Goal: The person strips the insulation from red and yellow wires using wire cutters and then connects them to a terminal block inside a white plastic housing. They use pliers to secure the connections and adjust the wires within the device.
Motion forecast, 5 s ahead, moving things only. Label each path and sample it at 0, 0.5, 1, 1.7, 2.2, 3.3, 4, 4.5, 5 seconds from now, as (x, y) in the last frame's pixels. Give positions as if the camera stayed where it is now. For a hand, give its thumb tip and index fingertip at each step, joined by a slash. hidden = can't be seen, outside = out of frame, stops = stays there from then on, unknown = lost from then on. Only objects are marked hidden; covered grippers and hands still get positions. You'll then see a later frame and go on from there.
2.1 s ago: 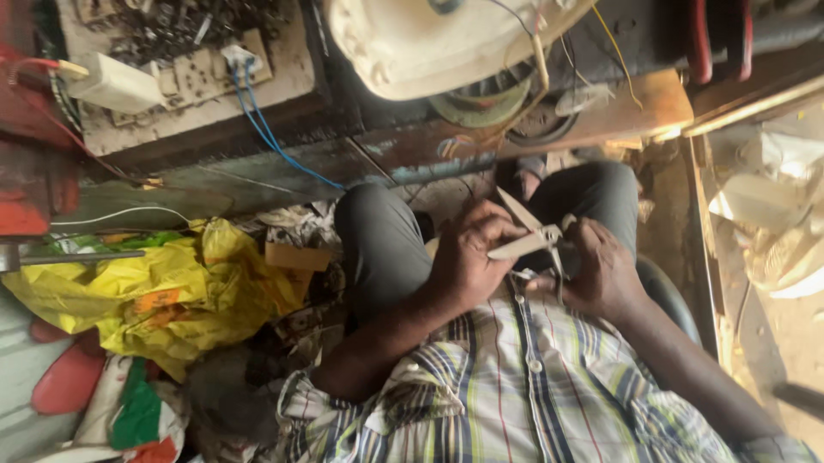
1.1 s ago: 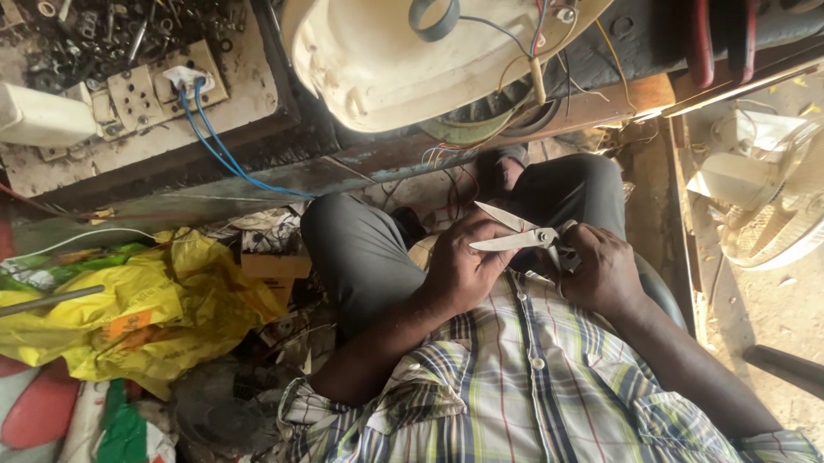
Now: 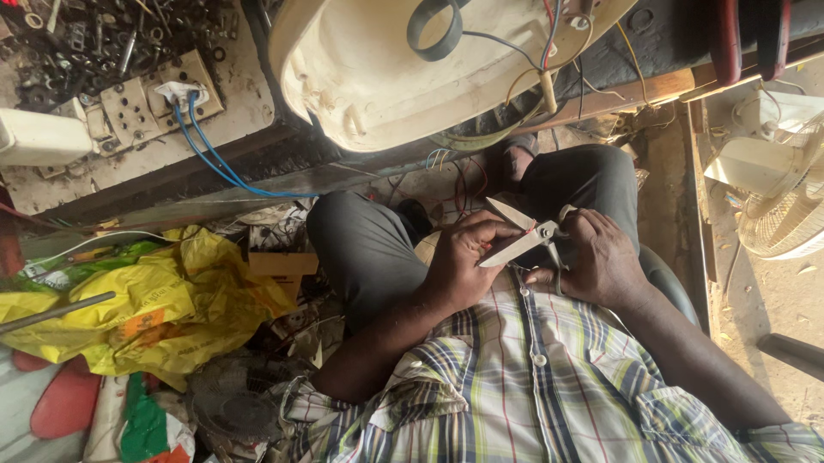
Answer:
right hand: (527, 285)/(564, 229) (528, 275)/(563, 234) (535, 258)/(564, 237) (533, 279)/(565, 228) (528, 277)/(565, 226) (531, 254)/(562, 235) (539, 246)/(574, 250) (548, 297)/(574, 244) (534, 294)/(567, 233)

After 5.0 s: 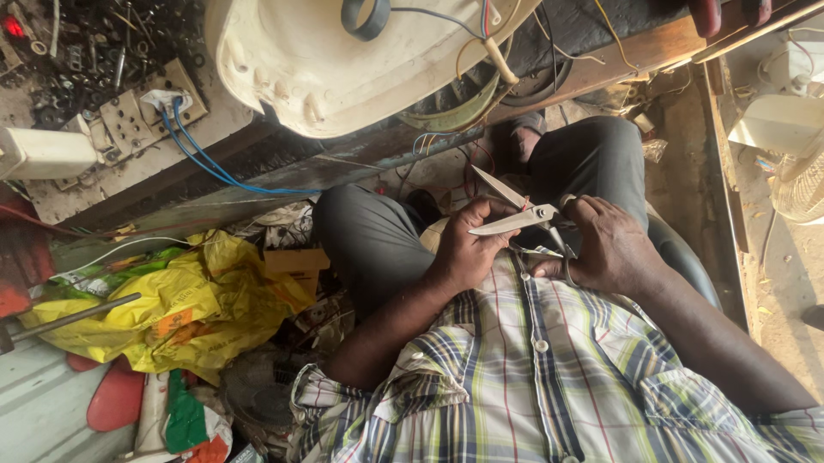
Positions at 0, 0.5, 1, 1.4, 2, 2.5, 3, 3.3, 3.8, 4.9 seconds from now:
metal scissors: (541, 213) (540, 211) (539, 215) (540, 213) (541, 213) (619, 216) outside hidden hidden outside
red wire: (523, 208) (522, 207) (521, 207) (521, 221) (524, 212) (501, 209) (513, 214) (522, 220) (509, 230) (503, 246)
left hand: (517, 226)/(521, 215) (518, 225)/(522, 216) (519, 226)/(523, 217) (520, 226)/(526, 216) (511, 217)/(525, 218) (493, 217)/(503, 217) (504, 225)/(512, 225) (510, 229)/(518, 225) (509, 238)/(509, 235) (498, 253)/(497, 245)
right hand: (535, 279)/(567, 215) (535, 277)/(568, 214) (534, 257)/(564, 223) (539, 238)/(566, 231) (530, 273)/(563, 208) (593, 241)/(605, 209) outside (563, 211)/(572, 218) (524, 245)/(512, 225) (514, 255)/(507, 240)

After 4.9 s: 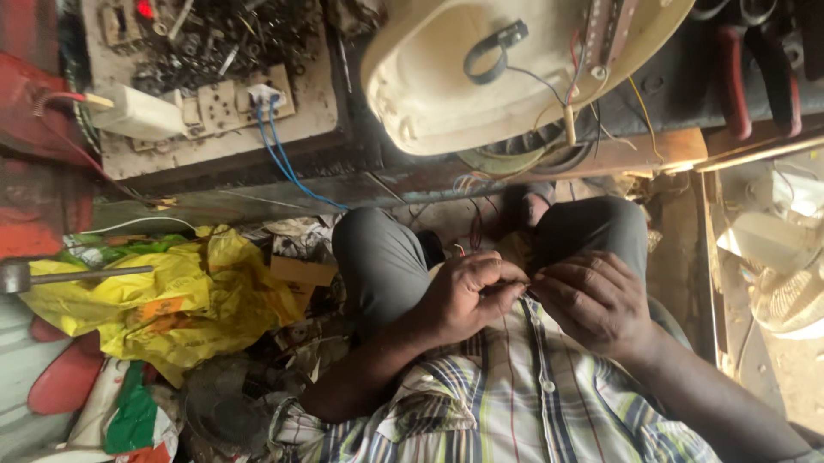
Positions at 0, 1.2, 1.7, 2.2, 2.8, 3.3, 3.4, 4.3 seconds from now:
red wire: (528, 282) (555, 268) (520, 263) (524, 262) (570, 220) (588, 209) (592, 207) (636, 183)
left hand: (521, 288)/(522, 281) (564, 256)/(564, 226) (572, 7)/outside outside outside outside outside outside
right hand: (536, 293)/(535, 276) (564, 281)/(567, 270) (554, 294)/(559, 281) (551, 294)/(556, 284) (600, 209)/(604, 198) (611, 27)/(651, 9) (629, 24)/outside (635, 19)/outside

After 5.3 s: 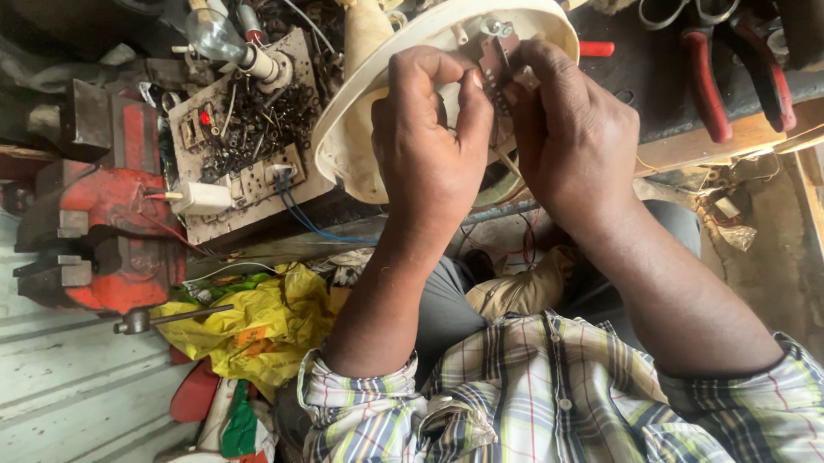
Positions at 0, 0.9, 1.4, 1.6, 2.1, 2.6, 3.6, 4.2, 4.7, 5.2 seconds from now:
red wire: hidden hidden hidden hidden (561, 231) (553, 236) (538, 280) (528, 295) (533, 299) (524, 291)
left hand: (474, 76)/(451, 75) (478, 73)/(451, 81) (481, 75)/(453, 76) (475, 82)/(450, 70) (470, 80)/(445, 69) (470, 83)/(456, 71) (526, 289)/(536, 288) (517, 297)/(524, 299) (517, 307)/(511, 296) (517, 300)/(515, 283)
right hand: (524, 90)/(532, 54) (524, 88)/(532, 57) (524, 86)/(541, 56) (518, 84)/(535, 51) (555, 169)/(573, 124) (532, 249)/(534, 210) (604, 241)/(615, 218) (542, 297)/(540, 293) (562, 298)/(552, 297) (543, 296)/(533, 285)

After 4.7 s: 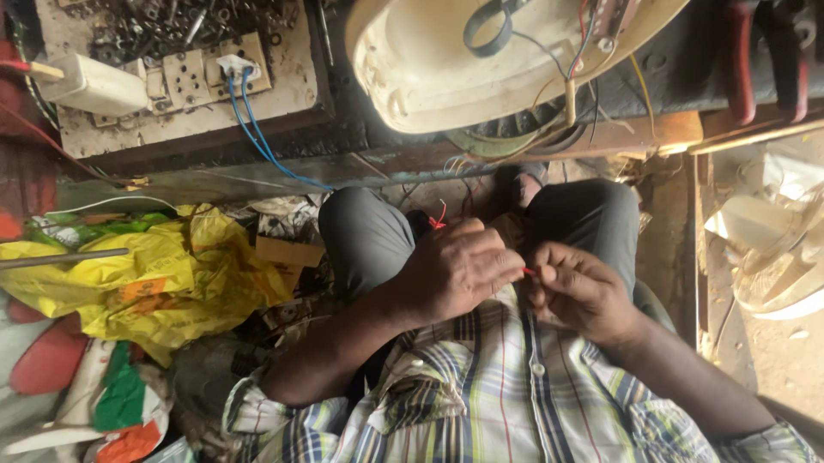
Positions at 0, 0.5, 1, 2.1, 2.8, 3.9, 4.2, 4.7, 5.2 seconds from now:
red wire: (527, 270) (520, 260) (525, 265) (518, 269) (513, 264) (594, 189) (583, 181) (603, 212) (565, 258)
left hand: (518, 277)/(514, 265) (513, 270)/(512, 250) (517, 270)/(521, 255) (512, 276)/(514, 263) (507, 271)/(508, 259) (604, 192)/(604, 174) (586, 174)/(586, 164) (595, 225)/(589, 218) (563, 284)/(558, 284)
right hand: (552, 271)/(537, 269) (535, 267)/(536, 254) (535, 272)/(536, 271) (543, 274)/(533, 282) (528, 273)/(527, 261) (586, 202)/(615, 181) (572, 206)/(591, 185) (649, 243)/(624, 204) (569, 263)/(561, 275)

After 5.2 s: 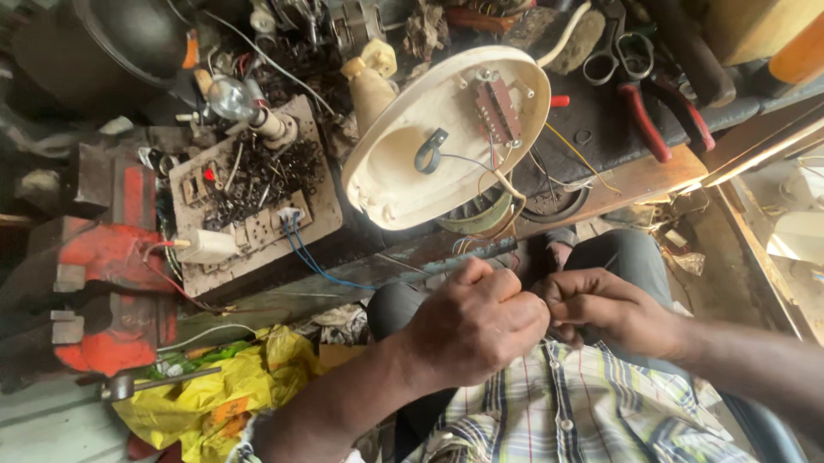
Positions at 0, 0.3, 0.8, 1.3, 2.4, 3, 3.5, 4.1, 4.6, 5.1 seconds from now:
red wire: (541, 301) (544, 300) (538, 296) (532, 293) (507, 132) (507, 132) (496, 124) stops
left hand: (532, 322)/(527, 322) (527, 309)/(539, 293) (526, 310)/(527, 307) (532, 282)/(525, 273) (475, 143)/(455, 108) (474, 143)/(455, 110) (476, 123)/(471, 96) (492, 111)/(482, 97) (487, 114)/(482, 96) (491, 143)/(480, 95)
right hand: (554, 305)/(555, 318) (569, 295)/(558, 287) (573, 321)/(558, 295) (555, 281)/(544, 253) (515, 144)/(524, 145) (515, 145)/(524, 137) (513, 145)/(518, 134) (510, 151)/(519, 144) (501, 163)/(506, 144) (507, 158)/(514, 134)

